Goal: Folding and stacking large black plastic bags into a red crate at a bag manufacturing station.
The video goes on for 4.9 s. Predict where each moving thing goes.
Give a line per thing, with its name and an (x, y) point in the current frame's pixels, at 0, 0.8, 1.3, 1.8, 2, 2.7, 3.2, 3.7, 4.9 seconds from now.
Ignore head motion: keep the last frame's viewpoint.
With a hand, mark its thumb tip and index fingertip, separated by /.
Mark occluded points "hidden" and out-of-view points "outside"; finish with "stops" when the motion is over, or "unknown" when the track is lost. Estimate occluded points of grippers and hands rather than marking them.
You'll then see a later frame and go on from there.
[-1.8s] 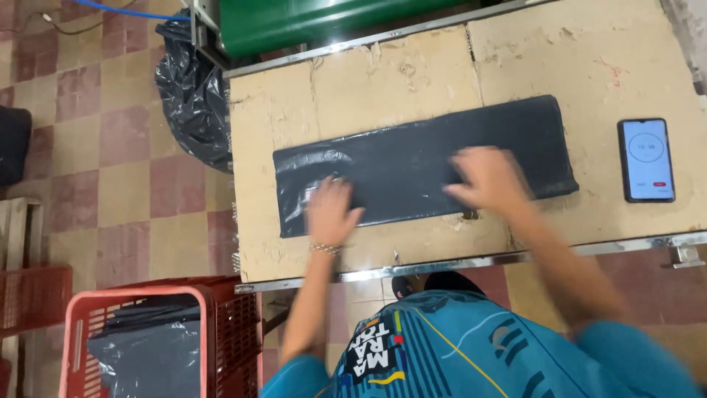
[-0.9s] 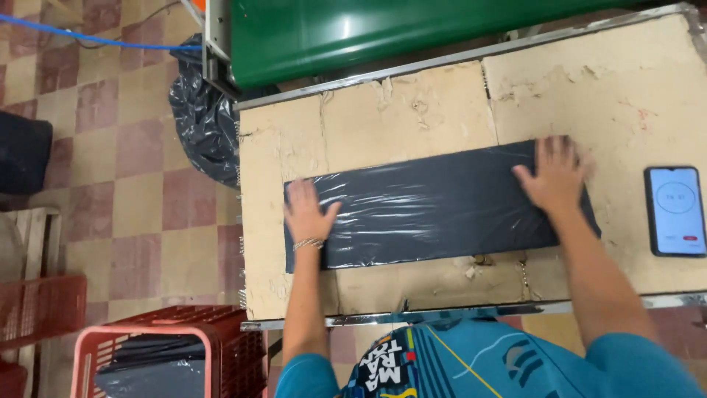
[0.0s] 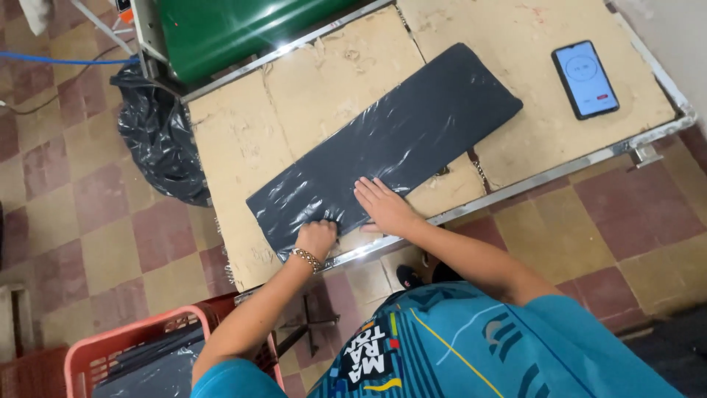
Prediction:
black plastic bag bundle: (387, 150) (437, 153) (435, 157) (426, 169) (339, 201) outside (199, 386) (186, 396) (161, 378)
left hand: (329, 232)/(329, 231) (374, 182)/(372, 186) (394, 136)/(372, 134) (392, 201)/(373, 191) (294, 260)/(275, 251) outside outside outside unknown
right hand: (362, 232)/(354, 191) (459, 181)/(442, 192) (468, 197)/(462, 197) (439, 153)/(433, 133) (364, 173)/(353, 153) (192, 355)/(172, 351) (196, 344)/(182, 337) (118, 392)/(138, 342) outside/(133, 397)

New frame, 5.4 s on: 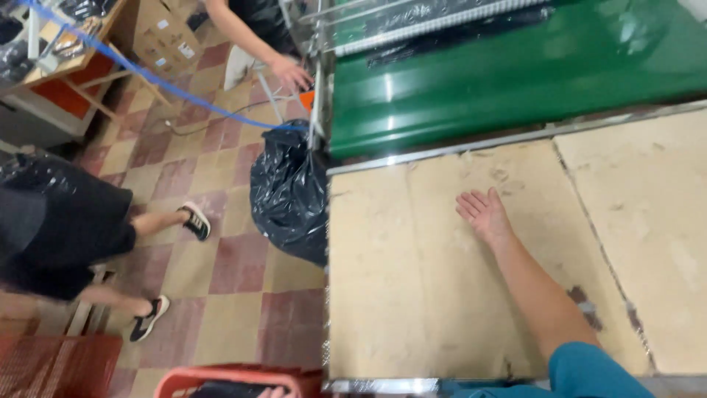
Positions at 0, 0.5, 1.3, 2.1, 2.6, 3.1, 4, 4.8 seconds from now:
black plastic bag bundle: (458, 35) (489, 81) (514, 246) (518, 280) (531, 341) (557, 344) (487, 212) (496, 255)
right hand: (491, 185)/(472, 191) (512, 119)/(486, 129) (569, 385)/(550, 370) outside outside outside (653, 271)/(665, 281) (682, 328)/(699, 334)

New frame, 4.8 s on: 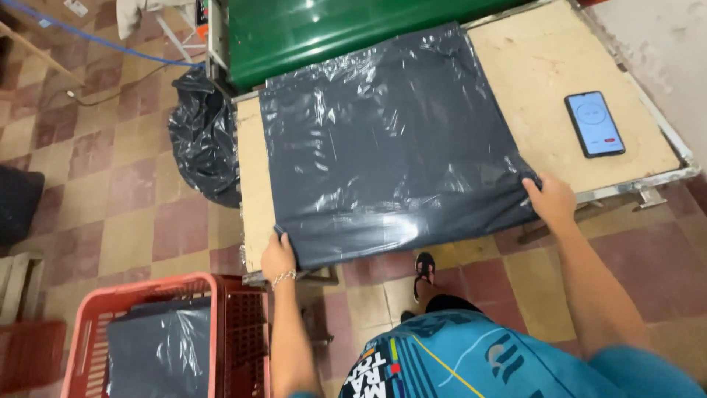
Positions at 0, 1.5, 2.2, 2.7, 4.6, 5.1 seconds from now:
black plastic bag bundle: (389, 149) (393, 148) (393, 148) (393, 148) (399, 166) (399, 165)
left hand: (287, 234)/(281, 240) (357, 233)/(336, 211) (311, 182)/(289, 167) (321, 131)/(304, 116) (251, 139)/(269, 149) (335, 117)/(319, 98)
right hand: (523, 179)/(538, 184) (451, 203)/(458, 174) (449, 130)/(470, 109) (431, 88)/(448, 69) (492, 112)/(480, 113) (390, 105)/(384, 91)

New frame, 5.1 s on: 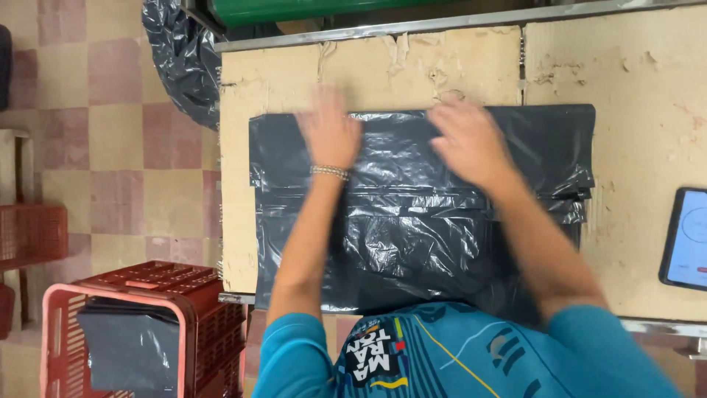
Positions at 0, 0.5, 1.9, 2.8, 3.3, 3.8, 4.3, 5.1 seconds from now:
black plastic bag bundle: (420, 210) (420, 210) (424, 210) (418, 211) (418, 211) (418, 211) (418, 211) (434, 244)
left hand: (353, 119)/(336, 90) (320, 128)/(308, 103) (262, 250)/(261, 249) (392, 253)/(386, 218) (298, 222)/(272, 197) (396, 201)/(387, 163) (301, 219)/(271, 192) (385, 230)/(390, 236)
right hand: (433, 141)/(431, 116) (511, 130)/(522, 95) (581, 264)/(570, 270) (374, 250)/(380, 217) (484, 228)/(513, 195) (409, 193)/(421, 159) (524, 206)/(564, 180) (399, 301)/(399, 292)

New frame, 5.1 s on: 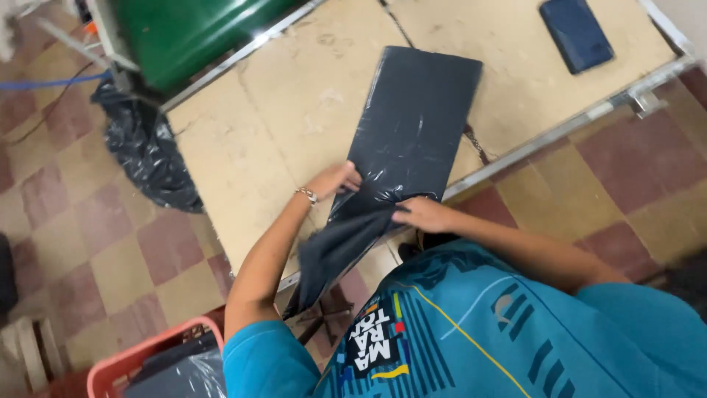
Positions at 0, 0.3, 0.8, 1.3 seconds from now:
black plastic bag bundle: (398, 160) (423, 115) (416, 129) (419, 117)
left hand: (351, 168)/(361, 176) (358, 162)/(358, 166) (363, 158)/(350, 152) (414, 147)/(386, 126)
right hand: (392, 215)/(393, 216) (449, 158)/(434, 164) (463, 174)/(459, 183) (431, 183)/(421, 130)

